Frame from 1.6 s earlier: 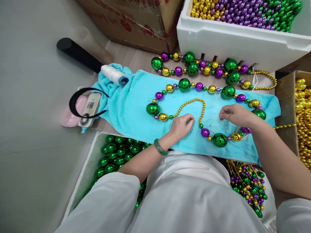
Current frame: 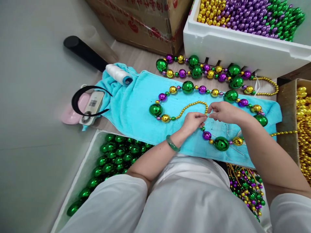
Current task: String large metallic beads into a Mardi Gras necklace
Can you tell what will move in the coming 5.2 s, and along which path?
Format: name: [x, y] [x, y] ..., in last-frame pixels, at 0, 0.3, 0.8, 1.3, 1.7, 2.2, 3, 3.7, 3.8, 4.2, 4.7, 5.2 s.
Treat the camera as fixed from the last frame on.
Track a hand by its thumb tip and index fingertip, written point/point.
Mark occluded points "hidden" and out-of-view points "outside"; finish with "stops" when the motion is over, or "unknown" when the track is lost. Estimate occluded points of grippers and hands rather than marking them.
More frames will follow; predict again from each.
left hand: [207, 118]/[208, 119] [208, 120]/[210, 121] [208, 117]/[208, 119] [206, 119]/[207, 118] [203, 121]/[208, 120] [203, 121]/[208, 122] [186, 125]/[189, 128] [200, 111]/[200, 113] [199, 112]/[200, 114] [201, 117]/[201, 120] [208, 119]/[210, 121] [212, 118]/[212, 121]
right hand: [209, 116]/[207, 116] [207, 114]/[202, 113] [211, 104]/[210, 101] [207, 124]/[205, 124] [208, 116]/[205, 116] [205, 121]/[205, 121] [230, 122]/[228, 124] [212, 115]/[214, 116] [211, 116]/[214, 116] [210, 119]/[214, 118] [218, 113]/[219, 114] [212, 113]/[210, 114]

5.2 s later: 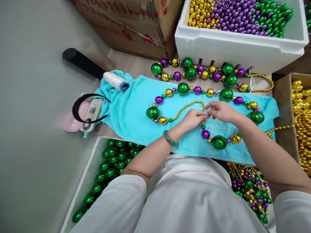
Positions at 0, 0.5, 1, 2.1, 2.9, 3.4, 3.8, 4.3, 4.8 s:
left hand: [208, 118]/[209, 121] [208, 117]/[206, 120] [204, 119]/[209, 117] [198, 115]/[201, 116] [197, 112]/[198, 115] [198, 113]/[200, 117] [199, 114]/[200, 119] [201, 117]/[200, 122] [198, 115]/[201, 116]
right hand: [208, 113]/[206, 114] [209, 118]/[207, 119] [209, 118]/[206, 118] [218, 111]/[221, 113] [214, 114]/[219, 114] [222, 109]/[226, 110] [221, 109]/[226, 112] [219, 112]/[226, 114] [246, 111]/[247, 111]

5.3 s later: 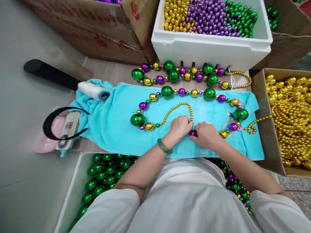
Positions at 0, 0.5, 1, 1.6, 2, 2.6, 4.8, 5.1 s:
large-bead Mardi Gras necklace: [193, 133] [201, 128] [199, 123] [204, 102] [184, 59] [258, 59] hidden hidden
pale-handled scissors: [230, 124] [230, 124] [230, 124] [230, 124] [265, 116] hidden hidden hidden
small dark thread snips: hidden hidden hidden [246, 100] [310, 68] hidden hidden hidden
left hand: [192, 123]/[189, 126] [191, 115]/[191, 113] [187, 115]/[185, 109] [169, 53]/[175, 28] unknown
right hand: [190, 136]/[196, 132] [232, 121]/[231, 121] [230, 118]/[229, 118] [244, 95]/[243, 91] [276, 65]/[270, 75] unknown

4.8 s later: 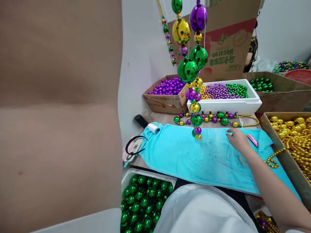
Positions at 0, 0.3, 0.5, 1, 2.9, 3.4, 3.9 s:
large-bead Mardi Gras necklace: hidden hidden [202, 102] [207, 122] hidden hidden [161, 89]
loose strand of small gold beads: [272, 160] [272, 160] hidden hidden [266, 157] hidden hidden
right hand: [227, 134]/[225, 132] [211, 104]/[209, 105] [216, 62]/[219, 55] [209, 78]/[209, 78] [263, 124]/[258, 130] unknown

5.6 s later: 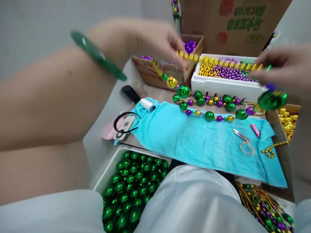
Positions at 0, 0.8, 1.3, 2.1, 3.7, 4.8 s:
large-bead Mardi Gras necklace: [219, 97] [206, 136] stops
long beading needle: hidden hidden hidden [241, 155] hidden [225, 126]
left hand: [178, 89]/[174, 91] [198, 138]/[199, 135] [199, 135]/[200, 135] [199, 132]/[197, 132] [200, 134]/[199, 133] [199, 134]/[200, 132]

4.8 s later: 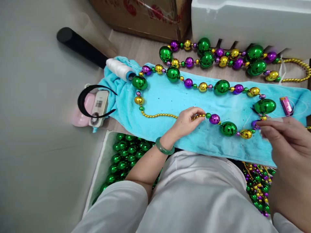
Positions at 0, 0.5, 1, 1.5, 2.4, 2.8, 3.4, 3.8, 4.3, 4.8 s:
large-bead Mardi Gras necklace: [214, 119] [212, 120] [210, 115] stops
long beading needle: [255, 112] [212, 102] [219, 108] [209, 122] [207, 136] [221, 125] [207, 121] [207, 121] [211, 121] [208, 120]
left hand: [204, 118]/[205, 116] [206, 118]/[208, 116] [204, 114]/[204, 111] [203, 114]/[203, 110] [202, 113]/[201, 109] [202, 113]/[203, 110] stops
right hand: [262, 128]/[257, 123] [209, 114]/[210, 117] [224, 123]/[215, 116] [212, 132]/[206, 131] [214, 147]/[206, 143] [228, 143]/[219, 134] [215, 139]/[208, 129] [214, 138]/[206, 129] [215, 139]/[211, 124] [214, 134]/[209, 125]

